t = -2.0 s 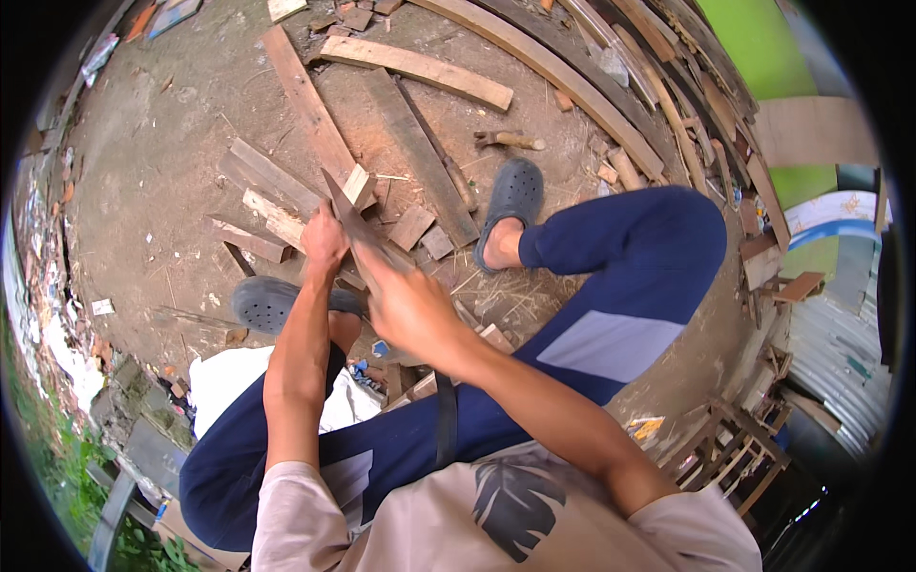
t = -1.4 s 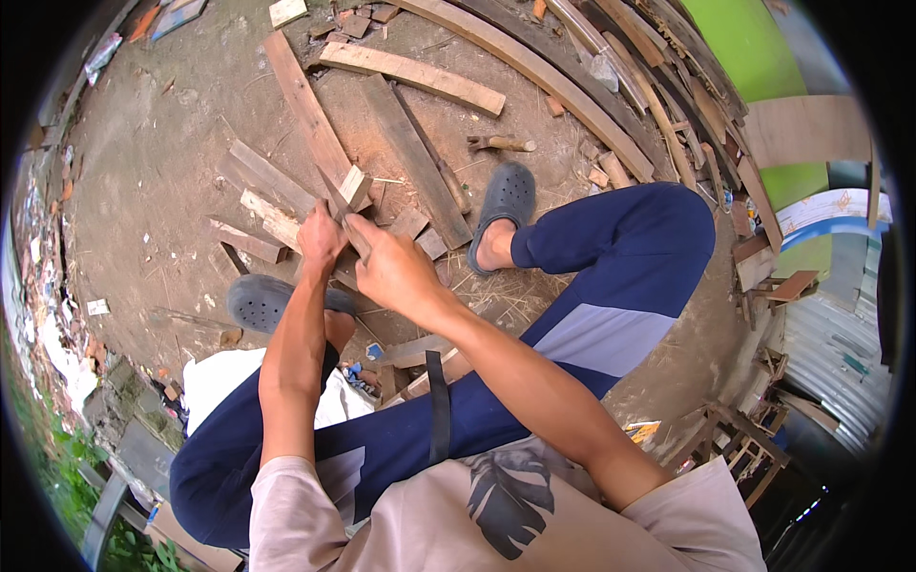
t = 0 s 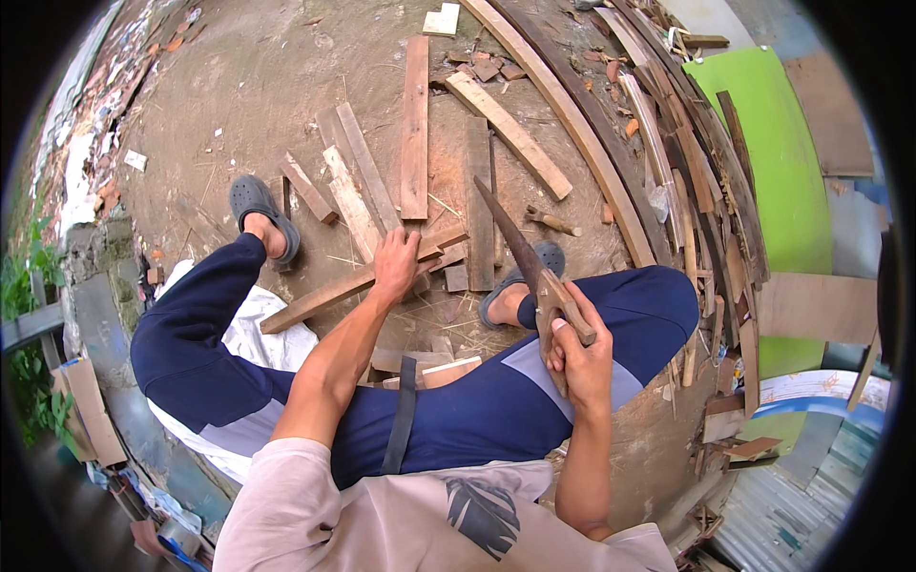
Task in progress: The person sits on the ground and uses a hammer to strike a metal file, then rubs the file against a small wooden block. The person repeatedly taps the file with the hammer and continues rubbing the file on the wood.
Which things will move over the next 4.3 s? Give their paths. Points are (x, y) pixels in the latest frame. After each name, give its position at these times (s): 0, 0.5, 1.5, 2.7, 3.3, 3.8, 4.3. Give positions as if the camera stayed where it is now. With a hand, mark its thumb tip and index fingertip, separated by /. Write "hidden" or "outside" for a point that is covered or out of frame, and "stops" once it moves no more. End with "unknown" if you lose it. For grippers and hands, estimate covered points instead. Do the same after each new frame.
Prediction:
hand saw with wooden handle: (535, 275) (521, 269) (513, 261) (453, 131) stops
wooden beam with notched end: (358, 282) (383, 250) (400, 215) (299, 202) (303, 229) (307, 228) (339, 88)
long machete-like blade with wooden handle: (495, 193) (495, 193) (495, 193) (489, 196) (502, 197) (509, 179) (518, 81)
left hand: (438, 263)/(415, 239) (442, 198)/(424, 211) (374, 110)/(419, 150) (228, 152)/(260, 170) (277, 196)/(228, 204) (300, 179)/(259, 173) (400, 72)/(311, 46)
right hand: (556, 321)/(562, 287) (553, 317)/(559, 284) (544, 315)/(552, 280) (479, 231)/(493, 218) (496, 236)/(504, 240) (511, 203)/(512, 211) (520, 156)/(521, 155)

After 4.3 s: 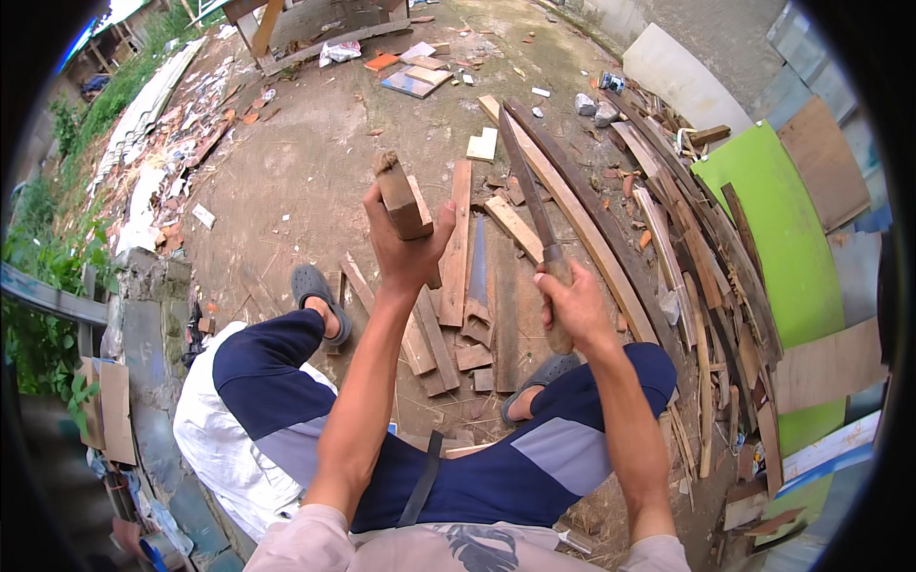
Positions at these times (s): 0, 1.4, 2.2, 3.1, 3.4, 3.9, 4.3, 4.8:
wooden beam with notched end: (408, 217) (429, 222) (432, 233) (432, 223) (428, 216) (436, 242) (441, 245) (437, 235)
long machete-like blade with wooden handle: (537, 214) (441, 196) (410, 214) (430, 201) (442, 217) (420, 234) (421, 234) (443, 257)
left hand: (450, 211)/(390, 182) (410, 209)/(412, 183) (410, 220)/(412, 194) (428, 216)/(415, 187) (432, 220)/(419, 191) (416, 249)/(410, 210) (419, 242)/(413, 213) (512, 138)/(512, 38)
right hand: (534, 277)/(537, 276) (447, 283)/(458, 269) (431, 302)/(445, 278) (450, 299)/(464, 278) (461, 303)/(472, 286) (447, 334)/(464, 307) (444, 333)/(466, 311) (455, 323)/(469, 296)

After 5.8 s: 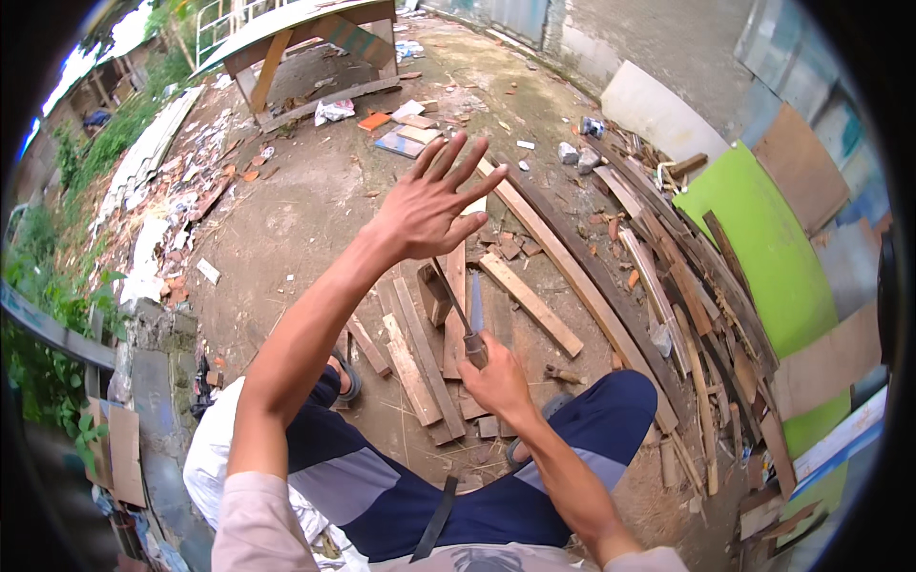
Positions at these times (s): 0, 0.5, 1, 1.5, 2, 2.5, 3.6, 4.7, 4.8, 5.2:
wooden beam with notched end: (434, 290) (436, 290) (424, 318) (445, 303) (435, 304) (417, 306) (425, 315) (433, 331) (433, 331) (422, 329)
long machete-like blade with wooden handle: (449, 293) (453, 294) (394, 322) (451, 284) (450, 303) (422, 300) (437, 314) (423, 328) (446, 327) (447, 333)
left hand: (497, 215)/(515, 158) (514, 162)/(510, 89) (391, 325)/(415, 324) (431, 274)/(399, 260) (531, 230)/(545, 155) (487, 233)/(497, 170) (454, 211)/(455, 154) (413, 335)/(410, 333) (416, 330)/(413, 329) (393, 331)/(401, 351)
right hand: (465, 358)/(471, 346) (470, 359)/(476, 349) (447, 398)/(455, 378) (471, 371)/(475, 362) (470, 374)/(475, 364) (464, 383)/(468, 365) (469, 388)/(474, 366) (452, 406)/(466, 396) (474, 397)/(487, 386) (458, 415)/(471, 404)

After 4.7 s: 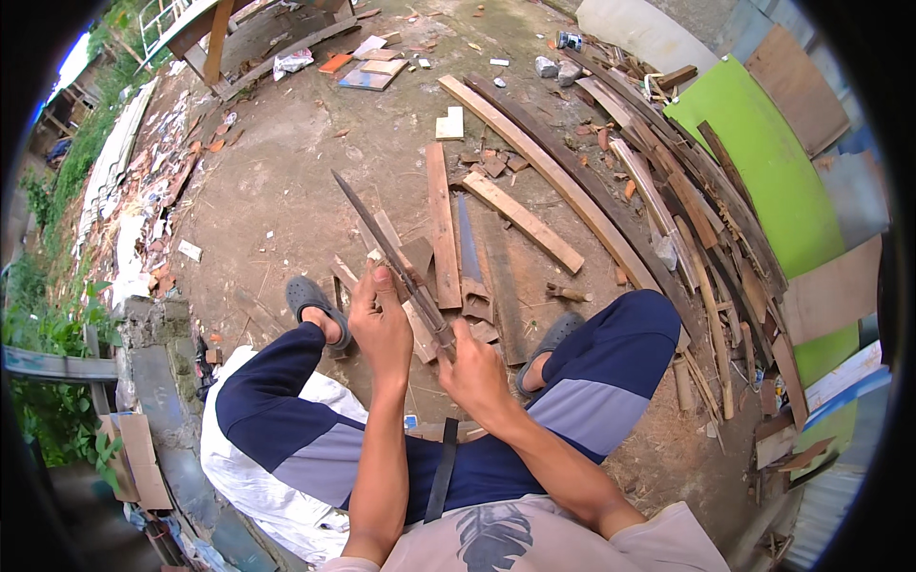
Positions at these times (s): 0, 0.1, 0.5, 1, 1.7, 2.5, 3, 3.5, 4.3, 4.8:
long machete-like blade with wooden handle: (396, 265) (422, 259) (422, 265) (408, 263) (418, 257) (432, 259) (430, 258) (431, 256) (411, 267) (407, 284)
left hand: (382, 274)/(382, 273) (385, 267)/(385, 268) (359, 274)/(375, 295) (381, 265)/(384, 258) (396, 254)/(393, 248) (404, 253)/(394, 246) (405, 253)/(395, 246) unknown
right hand: (441, 346)/(455, 333) (465, 333)/(478, 319) (447, 356)/(460, 342) (437, 357)/(449, 347) (447, 350)/(462, 350) (452, 350)/(467, 351) (450, 351)/(466, 352) (451, 351)/(467, 352) (454, 356)/(465, 347) (454, 364)/(465, 352)

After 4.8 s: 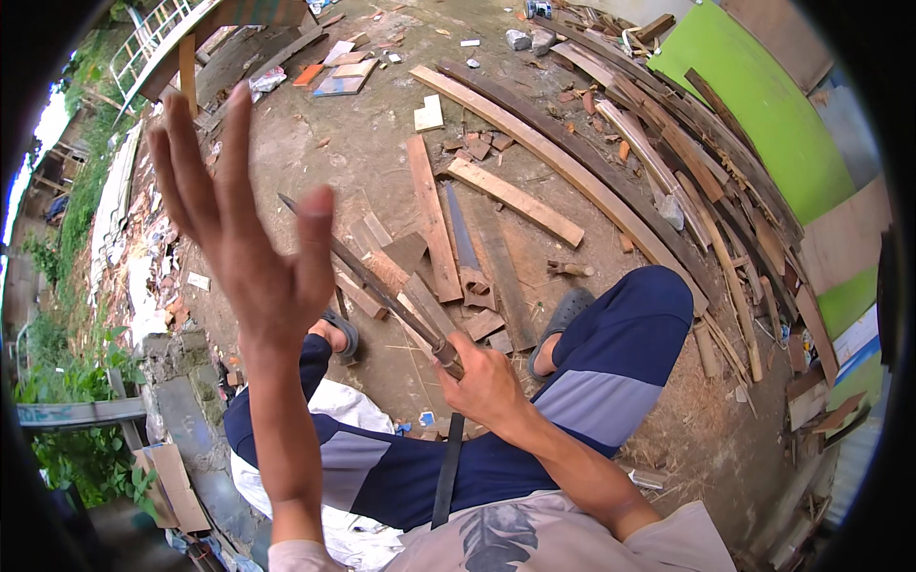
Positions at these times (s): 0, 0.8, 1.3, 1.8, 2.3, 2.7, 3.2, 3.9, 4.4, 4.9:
wooden beam with notched end: (391, 263) (392, 271) (394, 270) (388, 271) (395, 267) (409, 343) (414, 347) (384, 322) (386, 262) (369, 249)
long machete-like blade with wooden handle: (379, 289) (396, 310) (400, 303) (399, 310) (405, 292) (462, 287) (448, 282) (396, 244) (464, 181) (406, 170)
left hand: (339, 190)/(257, 95) (377, 195)/(351, 98) (387, 184)/(374, 93) (387, 196)/(373, 129) (395, 182)/(396, 126) (350, 319)/(337, 331) (439, 380)/(439, 392) (378, 300)/(417, 308) (402, 243)/(424, 253) (355, 259)/(369, 243)
right hand: (438, 363)/(448, 349) (449, 363)/(459, 349) (456, 356)/(468, 342) (453, 361)/(460, 345) (451, 351)/(463, 333) (469, 335)/(480, 319) (474, 344)/(483, 324) (399, 339)/(413, 326) (422, 276)/(443, 259) (386, 253)/(397, 244)

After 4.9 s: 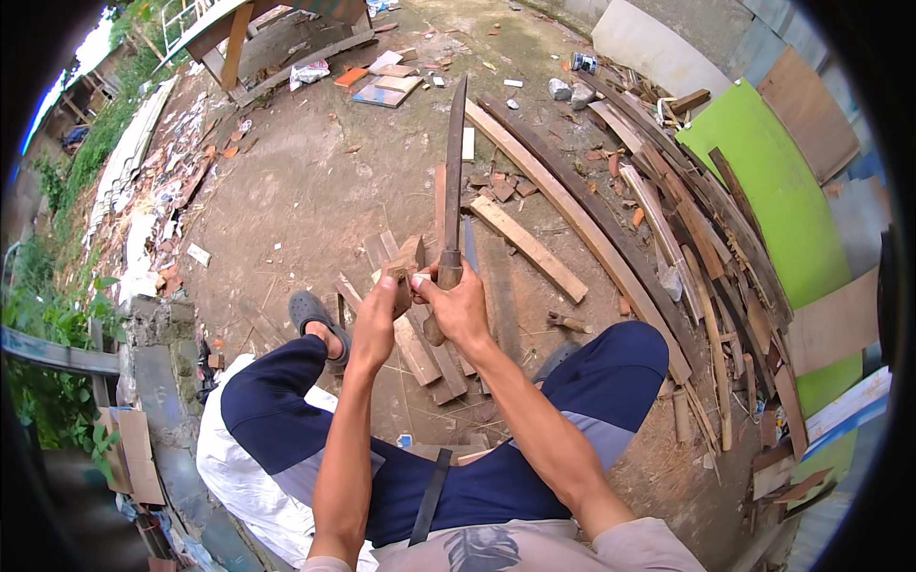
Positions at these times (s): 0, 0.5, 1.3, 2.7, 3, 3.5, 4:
wooden beam with notched end: (405, 272) (410, 251) (400, 249) (391, 250) stops
long machete-like blade with wooden handle: (452, 203) (406, 261) (412, 234) (403, 235) (407, 249) (416, 227) (419, 229)
left hand: (386, 277)/(398, 263) (392, 273)/(381, 265) (383, 273)/(386, 272) (371, 273)/(381, 279) (378, 271)/(383, 269) (374, 273)/(380, 271) (373, 274)/(386, 279)
right hand: (416, 277)/(428, 271) (409, 348)/(418, 337) (420, 325)/(429, 320) (417, 325)/(422, 322) (419, 318)/(427, 314) (427, 314)/(436, 306) (419, 325)/(424, 321)

